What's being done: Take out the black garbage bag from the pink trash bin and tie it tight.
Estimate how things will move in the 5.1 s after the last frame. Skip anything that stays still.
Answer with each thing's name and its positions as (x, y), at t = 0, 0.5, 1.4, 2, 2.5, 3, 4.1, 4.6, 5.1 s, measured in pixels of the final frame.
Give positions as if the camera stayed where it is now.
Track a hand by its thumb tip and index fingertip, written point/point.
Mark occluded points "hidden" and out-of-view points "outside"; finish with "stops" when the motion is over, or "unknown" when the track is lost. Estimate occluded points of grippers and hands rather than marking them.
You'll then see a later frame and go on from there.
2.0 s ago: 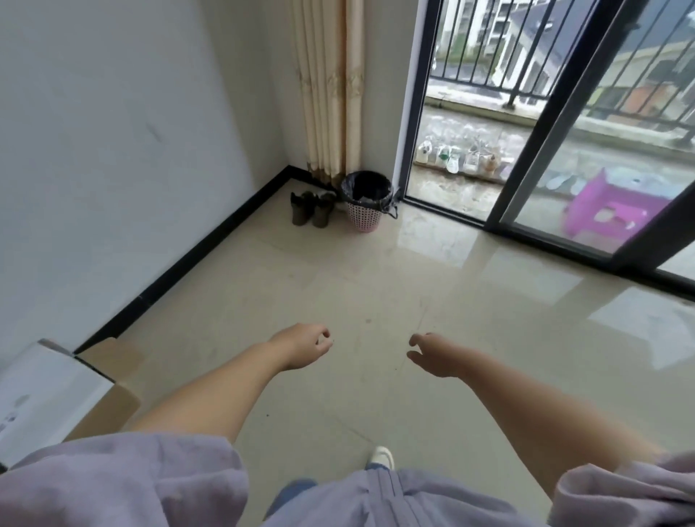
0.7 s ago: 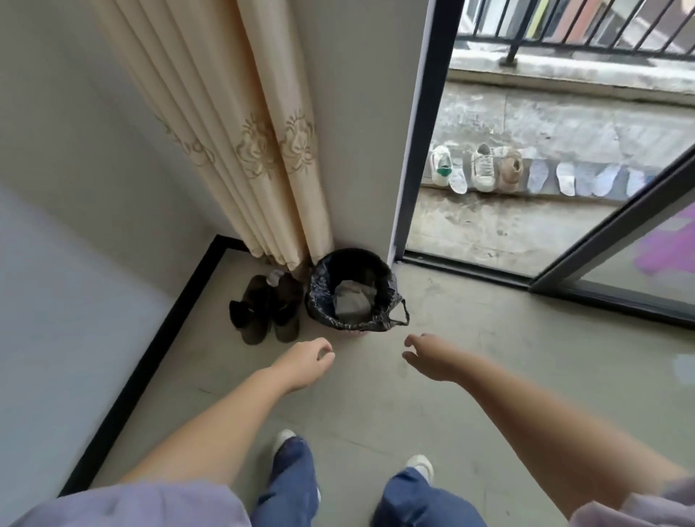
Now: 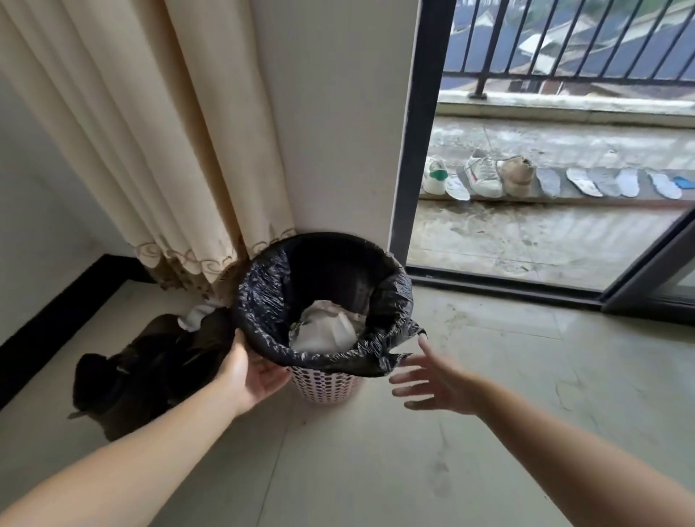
black garbage bag: (325, 302) (314, 310) (322, 298) (340, 304) (323, 325) (317, 342) (322, 374) (313, 319) (419, 230)
pink perforated trash bin: (326, 382) (326, 382) (326, 382) (326, 382) (326, 382) (326, 382) (326, 382) (321, 390) (307, 314)
left hand: (246, 328)/(284, 348) (236, 308)/(248, 319) (231, 305)/(228, 309) (291, 294)/(292, 299) (314, 304)/(335, 340) (288, 297)/(311, 276) (328, 323)/(353, 320) (250, 364)/(257, 356) (267, 345)/(267, 334)
right hand: (419, 336)/(395, 367) (371, 337)/(365, 347) (431, 301)/(426, 307) (409, 269)/(400, 265) (376, 312)/(355, 315) (361, 304)/(350, 300) (350, 332)/(335, 330) (348, 258)/(340, 251) (484, 168)/(491, 163)

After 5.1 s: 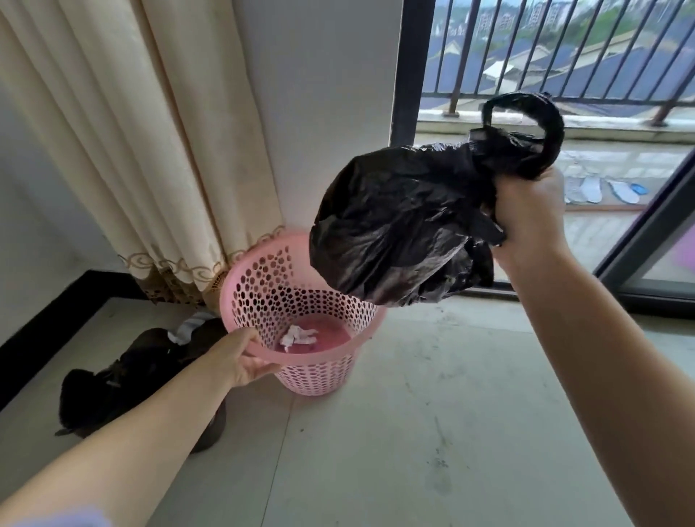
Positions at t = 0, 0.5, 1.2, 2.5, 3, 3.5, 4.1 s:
black garbage bag: (413, 223) (438, 385) (444, 415) (434, 397) (427, 394) (431, 424) (413, 440)
left hand: (265, 348)/(264, 338) (267, 351)/(263, 346) (435, 399)/(437, 360) (450, 290)/(461, 263) (435, 271)/(425, 275) (416, 331)/(435, 336) (429, 336)/(437, 329)
right hand: (469, 162)/(475, 156) (457, 326)/(441, 327) (432, 325)/(421, 338) (449, 279)/(455, 313) (451, 294)/(454, 312) (447, 303)/(458, 332) (433, 337)/(417, 320)

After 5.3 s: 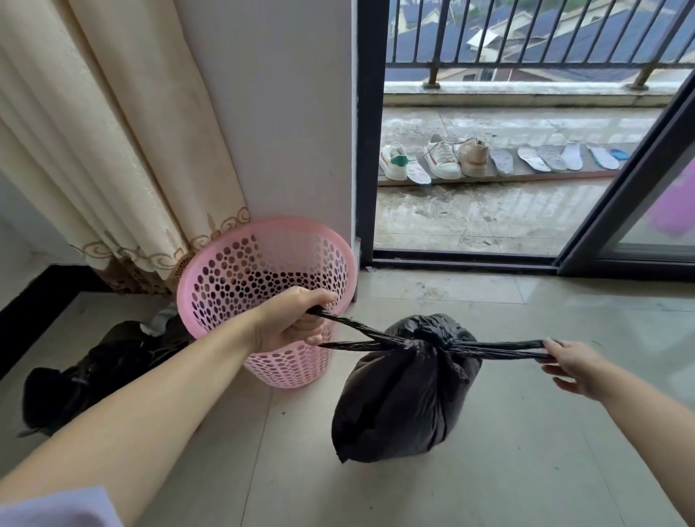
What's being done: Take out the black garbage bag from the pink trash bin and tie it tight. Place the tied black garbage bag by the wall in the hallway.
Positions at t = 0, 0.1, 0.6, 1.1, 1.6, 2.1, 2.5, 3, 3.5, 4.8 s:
black garbage bag: (402, 391) (413, 393) (414, 397) (410, 414) (405, 403) (467, 325) hidden hidden hidden hidden
left hand: (337, 299)/(308, 311) (337, 299)/(310, 309) (399, 300)/(411, 294) (411, 315)/(393, 336) (415, 361)/(389, 368) (458, 317)/(443, 325) unknown
right hand: (547, 343)/(539, 353) (551, 340)/(545, 349) (397, 306)/(388, 321) (420, 318)/(441, 332) (424, 357)/(431, 360) (497, 294)/(511, 306) outside unknown

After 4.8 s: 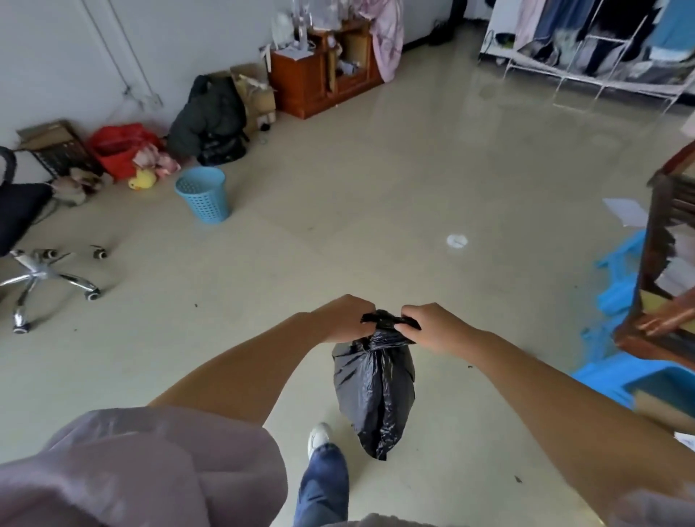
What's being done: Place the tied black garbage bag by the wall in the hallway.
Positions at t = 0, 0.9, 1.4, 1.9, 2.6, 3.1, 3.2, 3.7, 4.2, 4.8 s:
black garbage bag: (375, 386) (373, 188) (389, 138) (402, 91) (434, 59) (442, 39) (446, 37) (448, 25) (442, 10) (441, 4)
left hand: (371, 322)/(363, 326) (374, 161)/(369, 163) (393, 116)/(390, 122) (410, 76)/(405, 78) (437, 45)/(435, 50) (447, 28)/(444, 30) (450, 27)/(446, 29) (449, 15)/(446, 17) (445, 4)/(442, 7) outside
right hand: (398, 323)/(413, 330) (391, 165)/(399, 164) (404, 118)/(409, 125) (419, 77)/(423, 81) (444, 46)/(448, 49) (454, 27)/(456, 29) (456, 26)/(457, 29) (455, 14)/(458, 16) (450, 2)/(452, 2) outside

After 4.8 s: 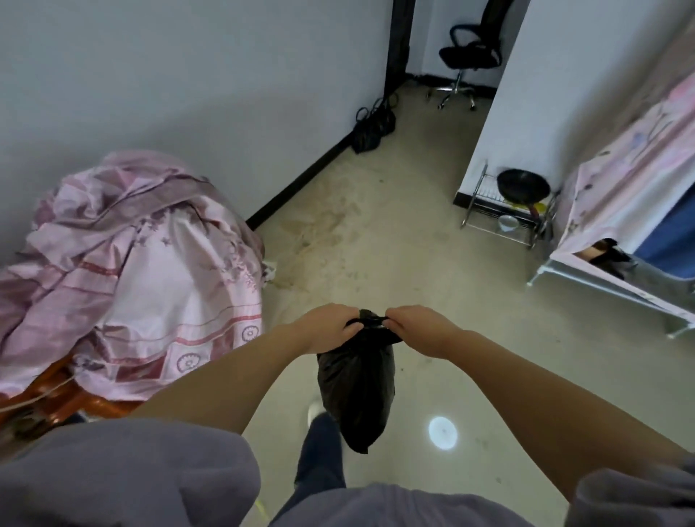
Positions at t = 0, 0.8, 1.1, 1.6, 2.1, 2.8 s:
black garbage bag: (357, 382) (366, 156) (376, 120) (365, 80) (372, 71) (361, 104)
left hand: (360, 321)/(359, 321) (370, 129)/(364, 132) (373, 100)/(369, 104) (369, 63)/(366, 68) (368, 60)/(366, 66) (338, 89)/(338, 90)
right hand: (385, 318)/(397, 328) (383, 128)/(389, 133) (385, 97)/(389, 103) (379, 61)/(381, 67) (376, 56)/(378, 61) (357, 102)/(360, 102)

